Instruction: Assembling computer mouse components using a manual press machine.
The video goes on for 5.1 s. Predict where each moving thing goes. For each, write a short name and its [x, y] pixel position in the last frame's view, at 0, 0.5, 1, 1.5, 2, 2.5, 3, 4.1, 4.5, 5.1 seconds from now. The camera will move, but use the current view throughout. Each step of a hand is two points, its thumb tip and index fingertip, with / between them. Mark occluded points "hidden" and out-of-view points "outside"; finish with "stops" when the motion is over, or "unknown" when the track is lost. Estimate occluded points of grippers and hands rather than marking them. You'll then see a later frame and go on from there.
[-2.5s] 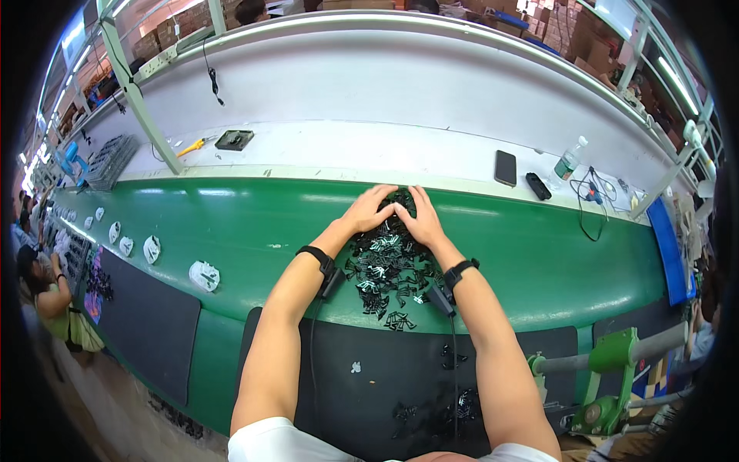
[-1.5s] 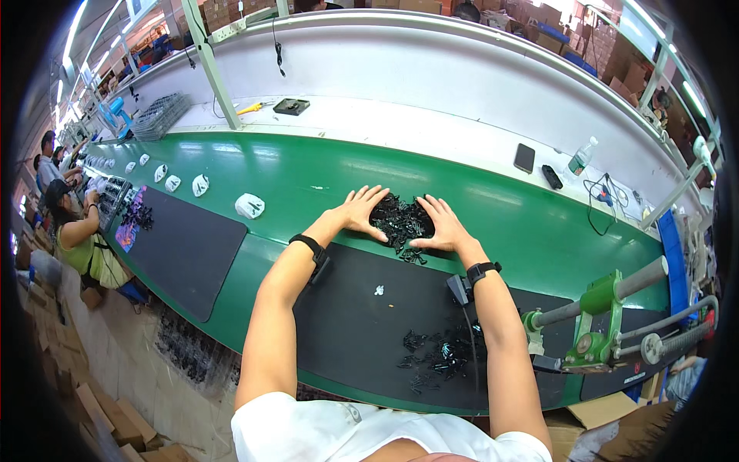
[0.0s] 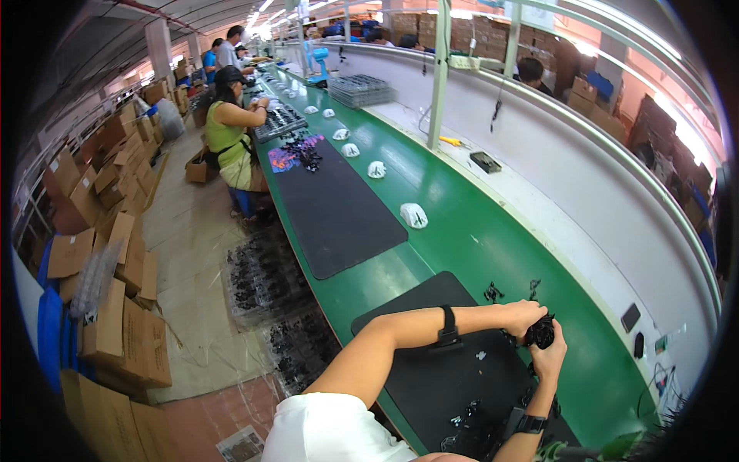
heap of small black plastic parts: [539, 333] [501, 408] [490, 401] stops
small handful of black plastic parts: [510, 296] [510, 296] [510, 296] [559, 291] [563, 264] [562, 253] [535, 259] [536, 360] hidden hidden
left hand: [518, 344]/[535, 318] [479, 399]/[508, 386] [479, 302]/[491, 261] [478, 326]/[511, 284] [496, 312]/[519, 270] [505, 285]/[516, 258] [483, 296]/[494, 275] [471, 353]/[494, 348] [489, 302]/[495, 297] [486, 283]/[491, 283]
right hand: [534, 343]/[551, 319] [499, 415]/[521, 387] [529, 351]/[552, 328] [497, 339]/[523, 303] [502, 317]/[520, 285] [494, 302]/[524, 270] [489, 293]/[496, 278] [490, 380]/[503, 364] [497, 321]/[498, 310] [554, 387]/[563, 388]

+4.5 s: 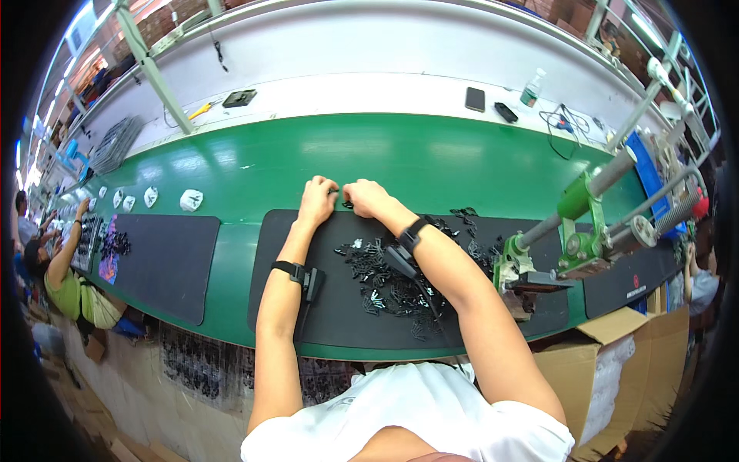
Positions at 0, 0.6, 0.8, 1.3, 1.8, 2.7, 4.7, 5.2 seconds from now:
heap of small black plastic parts: [398, 277] [398, 277] [398, 277] [398, 277] [398, 277] [420, 267] [425, 277] [425, 277]
stray black plastic clips: [464, 214] [455, 211] [453, 213] [446, 200] [435, 200] [458, 227] hidden hidden
left hand: [335, 195]/[335, 186] [318, 184]/[321, 180] [332, 191]/[337, 188] [343, 197]/[349, 194] [380, 234]/[392, 226] [387, 232]/[397, 221] [474, 339]/[479, 336] [462, 330]/[465, 326]
right hand: [355, 202]/[348, 193] [462, 202]/[472, 196] [453, 212]/[465, 201] [453, 206]/[458, 197] [435, 208]/[438, 188] [460, 236]/[460, 222] [538, 337]/[550, 323] [568, 384]/[581, 380]

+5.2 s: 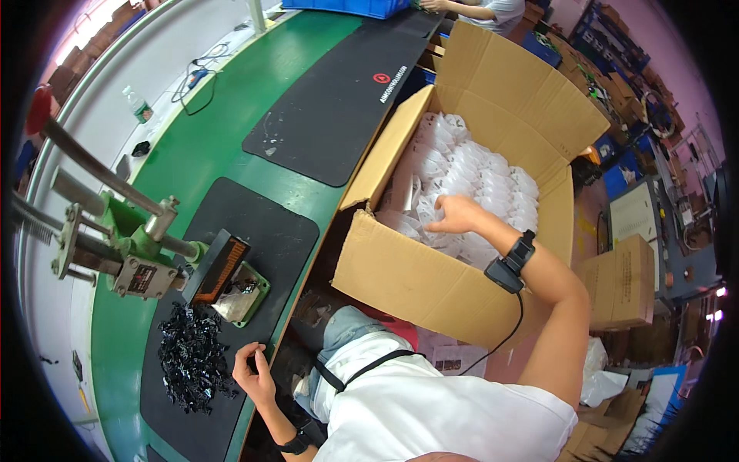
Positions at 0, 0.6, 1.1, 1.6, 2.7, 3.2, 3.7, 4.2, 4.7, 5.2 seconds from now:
white mouse shell: hidden [452, 175] [281, 351] [272, 370] [256, 359] [254, 361] [258, 363] [259, 352] [262, 357] [263, 348]
black plastic mouse button piece: hidden hidden [243, 289] [243, 289] [268, 340] [250, 353] [252, 349] [260, 346] [252, 360] [262, 347]
left hand: [256, 351]/[255, 345] [264, 355]/[263, 349] [300, 365]/[253, 347] [273, 371]/[252, 372] [250, 351]/[232, 343] [239, 353]/[233, 354] [254, 358]/[255, 365] [244, 356]/[247, 364] [241, 356]/[249, 360] [247, 346]/[253, 352]
right hand: [430, 231]/[441, 207] [457, 183]/[453, 172] [304, 346]/[271, 325] [264, 294]/[245, 283] [278, 334]/[266, 327] [269, 348]/[259, 345] [270, 345]/[255, 343] [282, 340]/[264, 334] [267, 353]/[252, 343] [281, 332]/[254, 332]

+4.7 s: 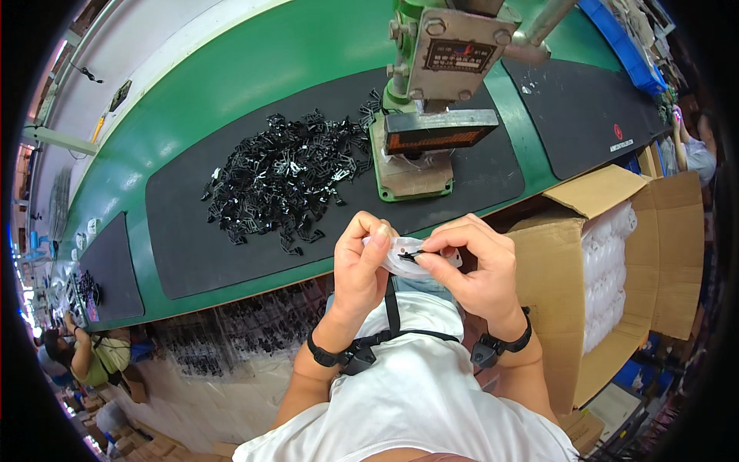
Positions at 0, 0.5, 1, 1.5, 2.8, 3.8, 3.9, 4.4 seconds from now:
white mouse shell: [410, 256] [404, 245] [405, 235] [422, 235] [426, 228] [421, 141] [422, 141] [428, 133]
black plastic mouse button piece: [411, 255] [416, 246] hidden hidden [424, 227] [419, 134] [419, 134] [425, 128]
left hand: [381, 233]/[379, 242] [389, 227]/[383, 235] [409, 207]/[400, 221] [434, 208]/[418, 219] [387, 211]/[387, 216] [419, 162]/[402, 114] [427, 164]/[409, 112] [433, 156]/[403, 102]
right hand: [423, 258]/[426, 237] [441, 246]/[427, 225] [455, 229]/[444, 211] [470, 235]/[460, 216] [425, 251]/[440, 217] [437, 163]/[441, 121] [434, 165]/[441, 121] [649, 70]/[662, 37]

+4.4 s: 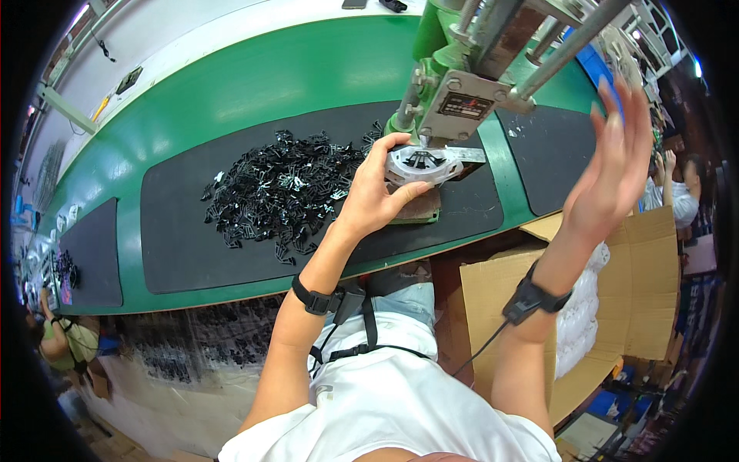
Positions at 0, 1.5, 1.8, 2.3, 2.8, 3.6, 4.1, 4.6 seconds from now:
white mouse shell: [424, 165] [416, 169] [374, 171] [308, 84] [279, 91] stops
white mouse shell: hidden hidden hidden hidden hidden [596, 314] [433, 254] [401, 259]
black plastic mouse button piece: [423, 161] [414, 166] [371, 168] [311, 84] [285, 92] stops
black plastic mouse button piece: hidden hidden hidden hidden hidden [352, 155] [395, 276] [404, 294]
metal press lever with red knob: [574, 44] [578, 177] [583, 34] [560, 57] stops
left hand: [425, 187]/[404, 136] [426, 191]/[414, 152] [370, 188]/[357, 153] [304, 62]/[300, 50] [351, 203]/[361, 184] [335, 155]/[352, 145] [382, 282]/[389, 271] [396, 299]/[403, 284]
right hand: [615, 118]/[634, 87] [576, 247]/[593, 218] [591, 58]/[582, 20] [584, 317]/[589, 301] [549, 350]/[563, 336] [599, 316]/[598, 307] [482, 250]/[472, 230] [433, 254]/[424, 232]

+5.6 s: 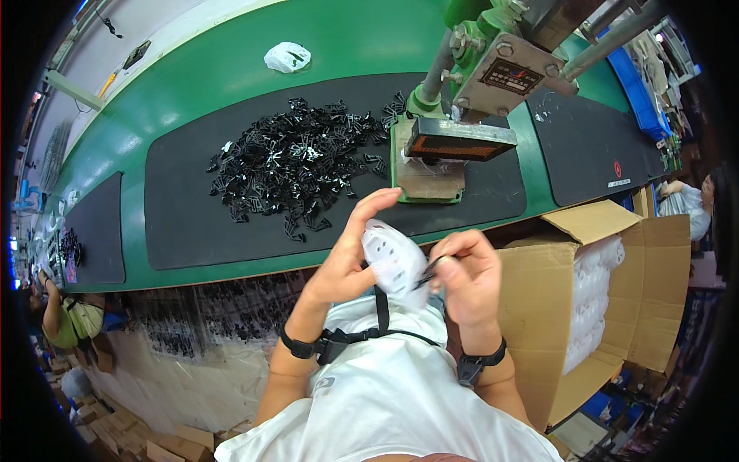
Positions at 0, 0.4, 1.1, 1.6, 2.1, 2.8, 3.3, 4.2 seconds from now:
white mouse shell: [395, 262] [397, 263] [408, 276] [403, 288] [409, 265] [410, 264] [432, 248] [452, 209]
black plastic mouse button piece: [428, 273] [451, 257] [435, 255] [442, 264] [440, 278] [418, 263] [443, 247] [450, 207]
left hand: [397, 265]/[390, 195] [402, 262]/[419, 210] [415, 323]/[436, 221] [405, 329]/[435, 236] [399, 292]/[418, 243] [418, 300]/[424, 244] [443, 276]/[449, 227] [441, 234]/[452, 177]
right hand: [438, 267]/[442, 251] [451, 263]/[469, 252] [433, 273]/[440, 250] [434, 274]/[438, 244] [427, 283]/[450, 264] [425, 281]/[433, 264] [448, 266]/[454, 238] [462, 226]/[469, 201]

